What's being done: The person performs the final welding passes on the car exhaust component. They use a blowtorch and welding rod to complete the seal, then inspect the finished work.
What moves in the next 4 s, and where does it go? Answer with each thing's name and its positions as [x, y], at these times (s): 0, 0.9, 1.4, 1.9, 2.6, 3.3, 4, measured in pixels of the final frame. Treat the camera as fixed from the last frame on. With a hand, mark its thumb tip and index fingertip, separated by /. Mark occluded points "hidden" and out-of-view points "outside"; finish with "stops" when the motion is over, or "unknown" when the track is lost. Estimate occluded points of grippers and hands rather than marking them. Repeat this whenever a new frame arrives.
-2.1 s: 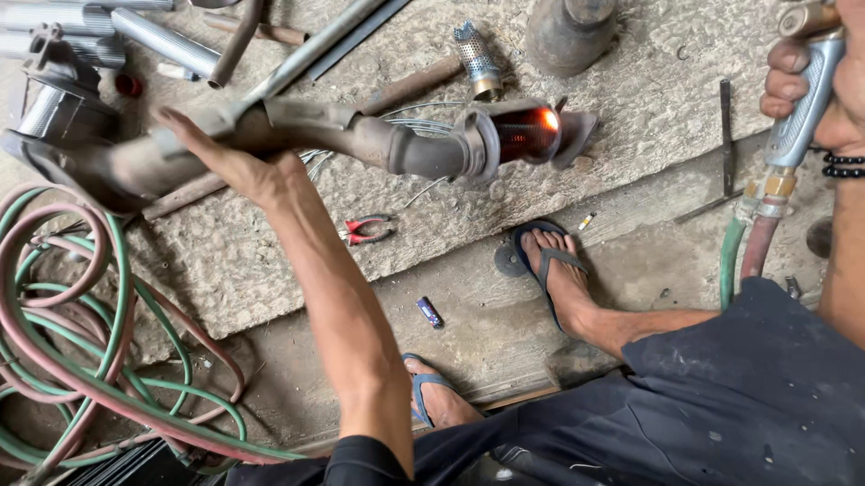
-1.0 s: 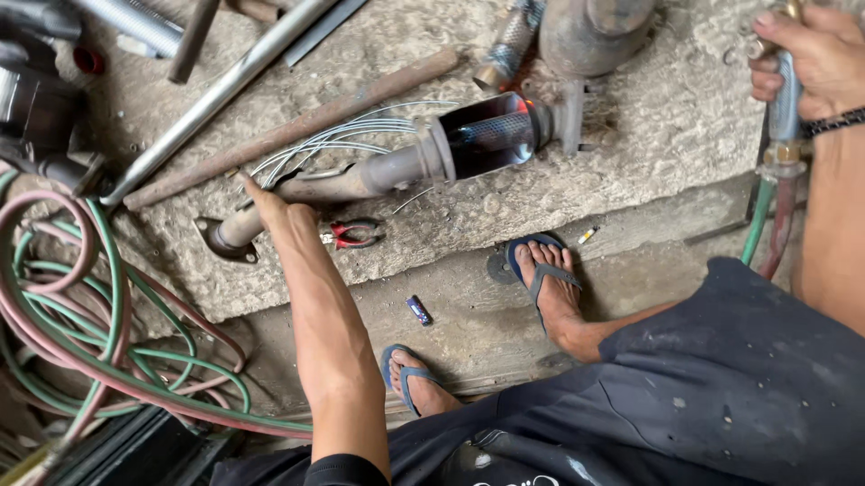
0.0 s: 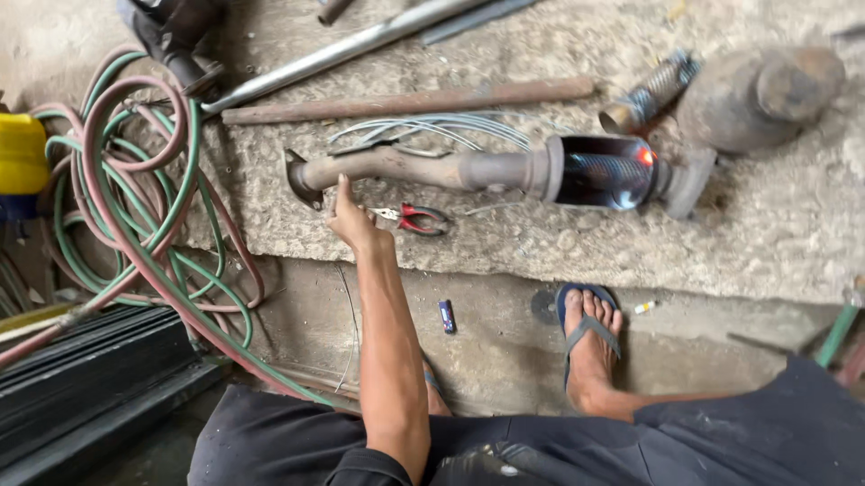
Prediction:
curved metal cover plate: hidden hidden hidden hidden [474, 152] [546, 194] [482, 152]
left hand: [342, 180]/[341, 190] [270, 328]/[271, 312] [287, 399]/[291, 388] [284, 386]/[286, 379] [428, 166]/[474, 183] [493, 246]/[499, 230] [432, 201]/[435, 191]
right hand: [573, 302]/[585, 291] [583, 319]/[600, 320] unknown

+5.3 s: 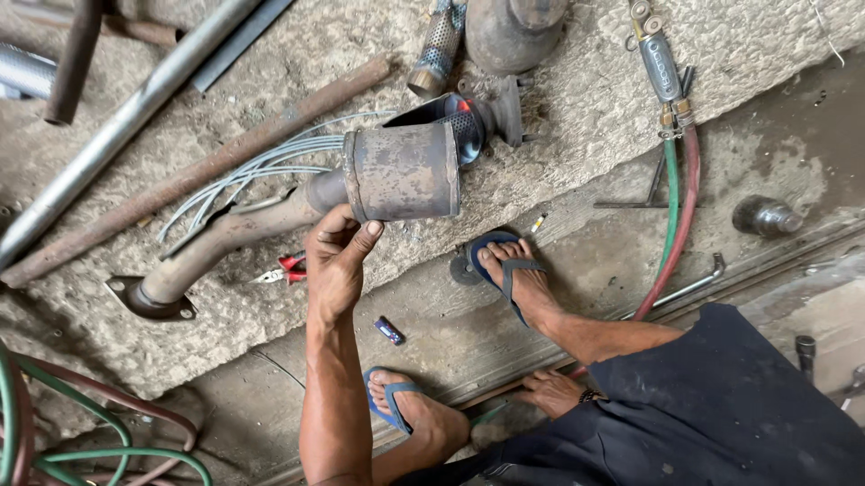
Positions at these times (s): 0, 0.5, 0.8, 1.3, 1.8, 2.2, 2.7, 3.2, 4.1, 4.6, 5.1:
curved metal cover plate: [401, 171] [374, 187] [416, 219] [437, 262] [458, 267] [460, 269] [471, 269] [447, 266] [464, 258] [435, 265] [440, 249]
left hand: [384, 228]/[381, 215] [366, 251]/[360, 235] [406, 281]/[404, 262] [418, 301]/[417, 292] [430, 303]/[430, 294] [427, 313]/[427, 299] [424, 314]/[432, 311] [416, 303]/[415, 290] [426, 307]/[432, 294] [408, 309]/[409, 286] [429, 291]/[423, 264]
right hand: [489, 270]/[487, 256] [497, 266]/[500, 253] [590, 235]/[573, 206] [517, 271]/[504, 256] [534, 266]/[523, 253] [545, 254]/[524, 248] [543, 252]/[523, 248] [533, 240]/[516, 242] [529, 226]/[514, 230] [548, 183]/[537, 183] [546, 173]/[542, 132]

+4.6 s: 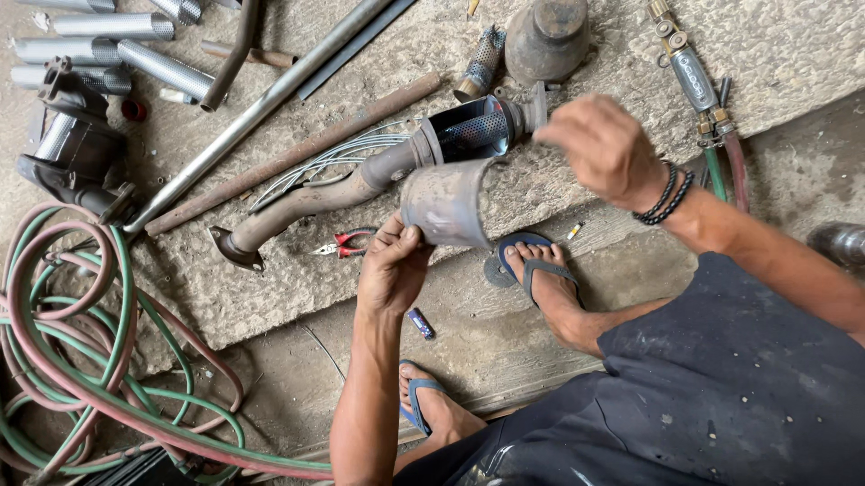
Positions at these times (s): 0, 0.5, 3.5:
curved metal cover plate: [447, 203] [453, 189] [469, 150]
left hand: [420, 237]/[424, 220] [440, 224]/[438, 203] [292, 436]/[299, 398]
right hand: [552, 141]/[544, 144] [548, 128]/[545, 92] [485, 175]/[508, 146]

